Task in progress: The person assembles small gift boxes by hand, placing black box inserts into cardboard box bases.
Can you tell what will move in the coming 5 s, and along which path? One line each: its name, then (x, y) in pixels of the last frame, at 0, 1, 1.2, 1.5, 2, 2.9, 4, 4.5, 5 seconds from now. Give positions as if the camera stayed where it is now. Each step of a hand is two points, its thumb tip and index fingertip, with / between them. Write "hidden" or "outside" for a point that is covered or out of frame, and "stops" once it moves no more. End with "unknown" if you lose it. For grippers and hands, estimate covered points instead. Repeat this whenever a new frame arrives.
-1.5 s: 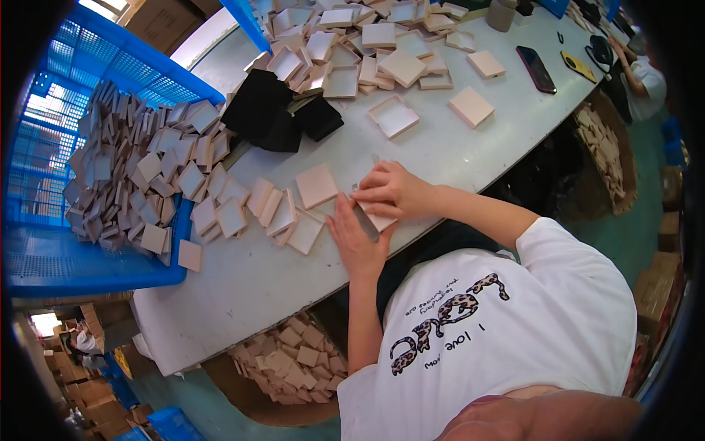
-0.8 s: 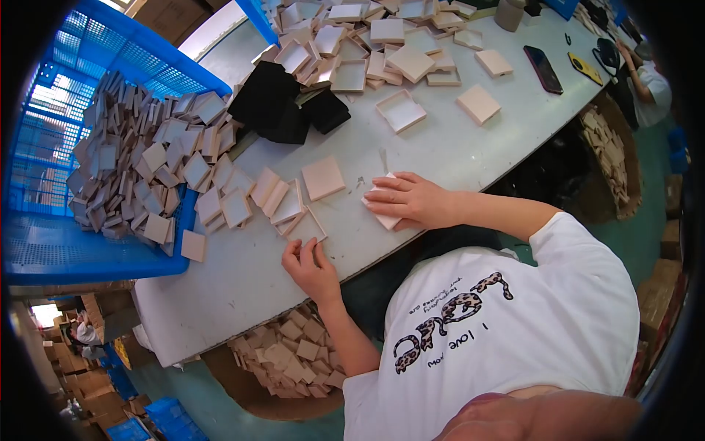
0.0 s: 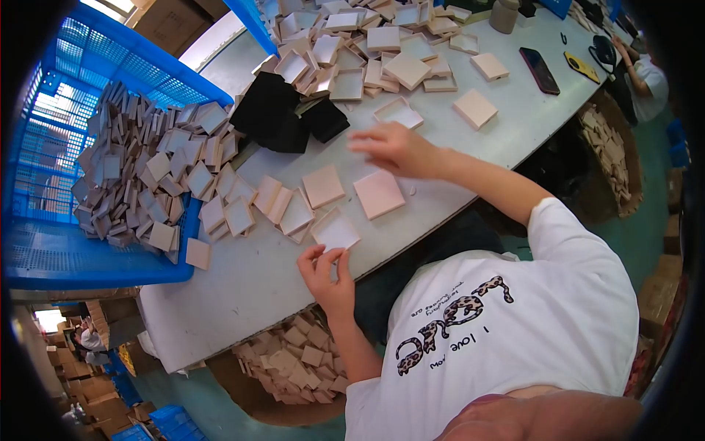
pink box base: (335, 232) (372, 206) (375, 207) (382, 207) (379, 206) (379, 202) (370, 215) hidden hidden
pink box lid: (398, 115) (398, 115) (398, 115) (398, 115) (393, 143) hidden hidden hidden hidden
pink box lid: (475, 108) (475, 108) (475, 108) (475, 108) (475, 108) (475, 108) (384, 203) stops
pink box base: (296, 212) (296, 212) (296, 212) (296, 212) (296, 212) (296, 212) (296, 212) (295, 213) (336, 198)
left hand: (347, 251)/(342, 253) (397, 217)/(345, 185) (400, 219)/(338, 186) (397, 216)/(370, 183) (398, 217)/(374, 189) (397, 215)/(376, 188) (397, 220)/(346, 184) (326, 232)/(315, 219) (338, 226)/(333, 226)
right hand: (371, 168)/(350, 148) (411, 200)/(396, 202) (405, 206)/(389, 205) (399, 200)/(386, 189) (411, 136)/(408, 133) (453, 257)/(440, 253) (393, 225)/(364, 196) (382, 201)/(356, 182) (345, 143)/(325, 122)

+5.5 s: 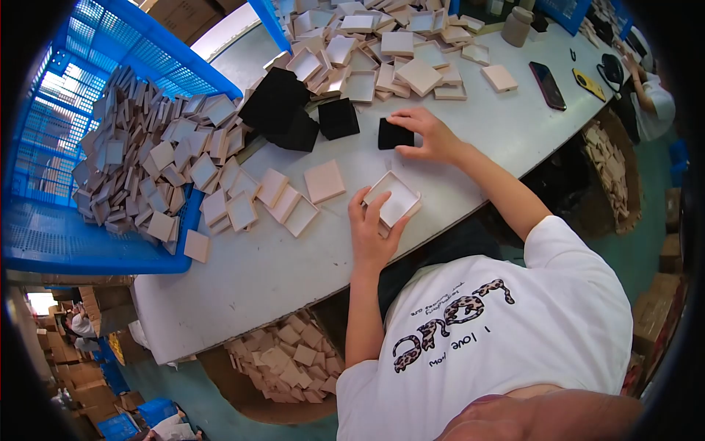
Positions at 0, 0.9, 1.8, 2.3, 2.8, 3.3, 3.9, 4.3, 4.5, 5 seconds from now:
pink box base: (391, 200) (393, 203) (391, 200) (375, 213) hidden hidden hidden hidden hidden hidden
black foam insert: (395, 132) (400, 167) (393, 197) hidden hidden hidden hidden hidden hidden hidden
pink box lid: (419, 76) (419, 76) (415, 73) (386, 194) (390, 206) (260, 353) hidden hidden hidden hidden
pink box base: (300, 217) (300, 217) (300, 217) (300, 217) (300, 217) (300, 217) (304, 216) (371, 232) (373, 232) (379, 200)
black foam insert: hidden (386, 140) (386, 140) (386, 140) (386, 140) (386, 140) (386, 140) (386, 140) (386, 140) (384, 198)
left hand: (405, 217)/(391, 202) (405, 217)/(368, 183) (405, 217)/(397, 192) (404, 219)/(347, 183) (403, 222)/(395, 185) (269, 351)/(249, 356) (313, 234)/(307, 232) (379, 251)/(371, 245) (383, 248)/(362, 226) (398, 218)/(352, 180)
right hand: (402, 147)/(391, 121) (421, 166)/(401, 164) (415, 90)/(428, 68) (386, 215)/(371, 174) (394, 215)/(375, 173) (419, 196)/(420, 186) (515, 175)/(519, 172) (348, 182)/(327, 166) (357, 173)/(339, 149) (405, 206)/(392, 205)

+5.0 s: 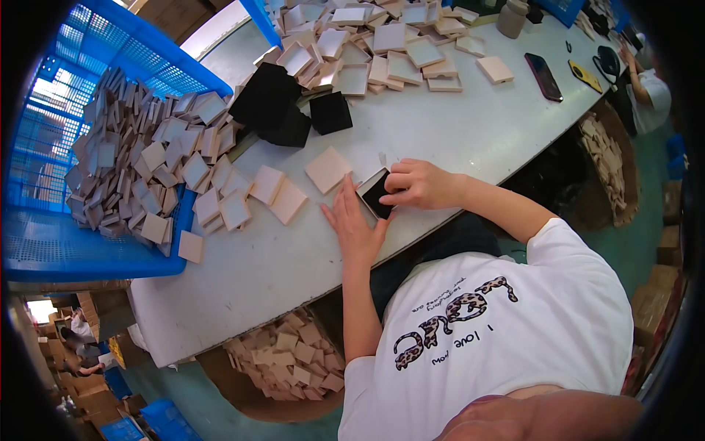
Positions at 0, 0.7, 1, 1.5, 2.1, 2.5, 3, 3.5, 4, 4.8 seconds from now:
pink box lid: (495, 69) (492, 67) (453, 103) (387, 194) (407, 196) (407, 196) (407, 196) (407, 196) (407, 196) hidden
pink box base: (328, 170) (328, 170) (328, 170) (328, 170) (324, 163) (369, 175) (385, 193) (391, 192) (393, 196) hidden
black foam insert: hidden hidden hidden hidden (328, 109) (326, 110) (389, 187) (393, 189) (396, 191) hidden
pink box lid: hidden hidden (423, 73) (423, 73) (423, 73) (423, 73) (423, 73) (423, 74) (403, 146) (398, 193)
left hand: (393, 213)/(345, 176) (393, 212)/(378, 182) (394, 212)/(374, 183) (391, 219)/(351, 178) (347, 177)/(339, 150) (377, 197)/(357, 175) (397, 210)/(351, 170) (399, 214)/(395, 184) (397, 210)/(375, 174) (300, 197)/(263, 199)
right hand: (400, 201)/(387, 200) (479, 71)/(497, 57) (444, 125)/(443, 89) (388, 227)/(366, 202) (334, 126)/(323, 107) (333, 115)/(321, 105) (418, 198)/(402, 196) (416, 83)/(427, 68) (412, 173)/(398, 123) (355, 157)/(339, 127)

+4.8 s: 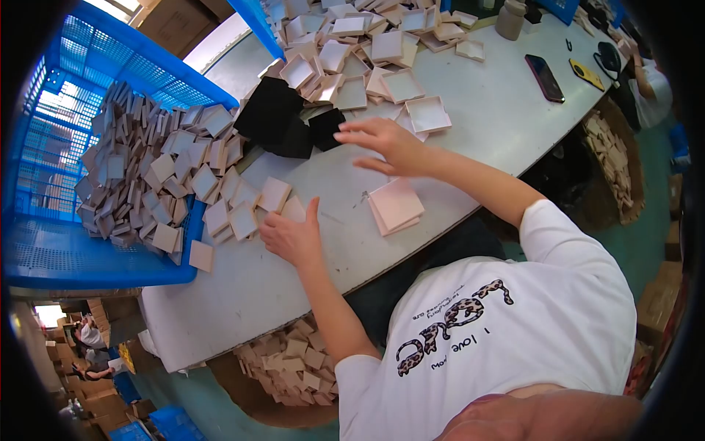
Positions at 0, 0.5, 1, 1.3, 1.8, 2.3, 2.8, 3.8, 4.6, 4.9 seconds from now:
pink box base: (292, 213) (358, 206) (396, 204) (393, 205) (391, 202) (381, 206) (388, 204) hidden hidden hidden
black foam insert: hidden (326, 128) (327, 128) (326, 125) (379, 118) (387, 195) (390, 199) hidden hidden hidden
pink box lid: (408, 125) (408, 125) (408, 125) (408, 125) (408, 125) (408, 125) (408, 125) (384, 210) hidden hidden
black foam insert: hidden hidden hidden hidden (379, 140) (365, 168) stops
left hand: (306, 207)/(270, 210) (376, 224)/(351, 192) (405, 224)/(398, 199) (404, 223)/(395, 200) (403, 220)/(393, 198) (403, 219)/(353, 183) (402, 220)/(387, 189) (408, 227)/(386, 185) (257, 346)/(236, 355) (211, 214)/(191, 218)
right hand: (357, 168)/(341, 140) (331, 141)/(325, 131) (331, 138)/(326, 130) (332, 129)/(327, 123) (398, 131)/(386, 124) (416, 204)/(404, 206) (416, 211)/(409, 201) (388, 206)/(373, 183) (409, 186)/(399, 182) (407, 185)/(399, 181)

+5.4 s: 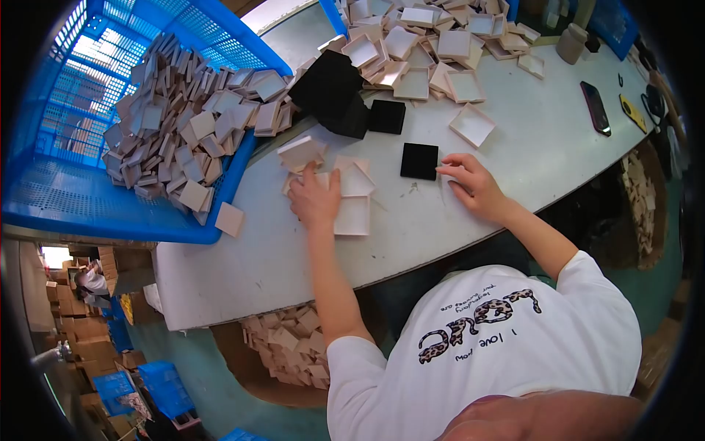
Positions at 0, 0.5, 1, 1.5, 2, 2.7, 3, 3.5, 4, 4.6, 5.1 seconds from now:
pink box lid: (473, 126) (473, 126) (473, 126) (473, 126) (473, 126) (473, 126) (477, 124) (434, 207) (436, 213) (427, 213) (433, 210)
pink box base: (351, 215) (445, 238) (438, 228) (427, 209) (439, 219) (435, 217) (433, 215) (422, 223) (419, 221) hidden hidden
black foam insert: (419, 161) (417, 159) (411, 140) (430, 162) (441, 136) (434, 214) (432, 212) (418, 223) (419, 220) hidden hidden
black foam insert: hidden hidden hidden hidden (466, 164) (466, 164) (466, 164) (466, 164) (466, 164) (466, 164) (461, 148)
pink box base: hidden (376, 239) (376, 239) (376, 239) (376, 239) (376, 239) (376, 239) (376, 239) (376, 239) (376, 239) (396, 232)
left hand: (335, 173)/(309, 162) (472, 253)/(448, 224) (443, 250)/(432, 218) (432, 227)/(402, 191) (438, 239)/(422, 204) (436, 233)/(417, 198) (435, 233)/(417, 199) (431, 232)/(391, 192) (433, 232)/(392, 191) (430, 236)/(395, 203) (391, 239)/(363, 224)
right hand: (451, 188)/(442, 173) (425, 181)/(421, 154) (418, 151)/(415, 139) (450, 170)/(442, 164) (454, 149)/(452, 143) (475, 158)/(469, 148) (491, 144)/(488, 137) (425, 182)/(421, 180) (445, 238)/(419, 199) (422, 226)/(409, 201) (456, 159)/(450, 150)

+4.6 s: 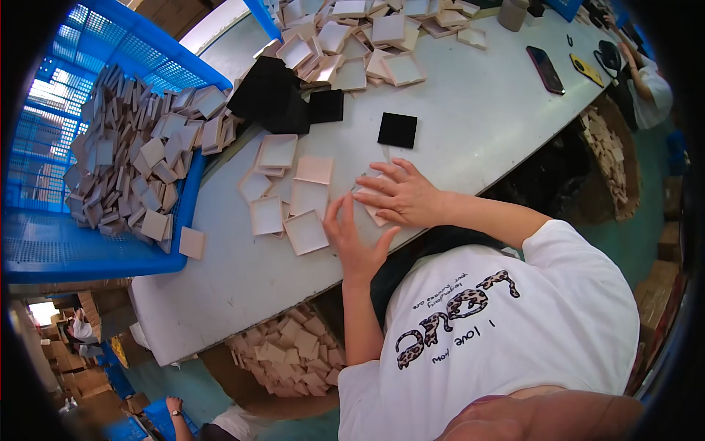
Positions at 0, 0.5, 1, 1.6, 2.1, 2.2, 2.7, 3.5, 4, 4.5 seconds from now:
black foam insert: (398, 130) (397, 127) (380, 187) (365, 212) (365, 214) (354, 222) hidden hidden hidden hidden
pink box base: (306, 232) (326, 220) (378, 194) (383, 198) (382, 201) (374, 207) hidden hidden hidden hidden
pink box lid: (403, 68) (403, 68) (403, 68) (399, 68) (397, 149) (393, 176) (376, 202) (264, 354) hidden hidden
left hand: (387, 224)/(343, 197) (346, 234)/(314, 223) (399, 211)/(349, 173) (399, 212)/(381, 182) (401, 211)/(364, 175) (402, 211)/(348, 176) (402, 215)/(367, 173) (286, 350)/(257, 353) (216, 188)/(181, 185) (233, 132)/(215, 114)
right hand: (377, 216)/(359, 192) (403, 142)/(395, 135) (412, 202)/(398, 199) (403, 88)/(394, 67) (399, 124)/(390, 126) (383, 155)/(377, 158) (385, 199)/(366, 185) (395, 176)/(379, 162) (394, 177)/(386, 172) (393, 176)/(385, 171)

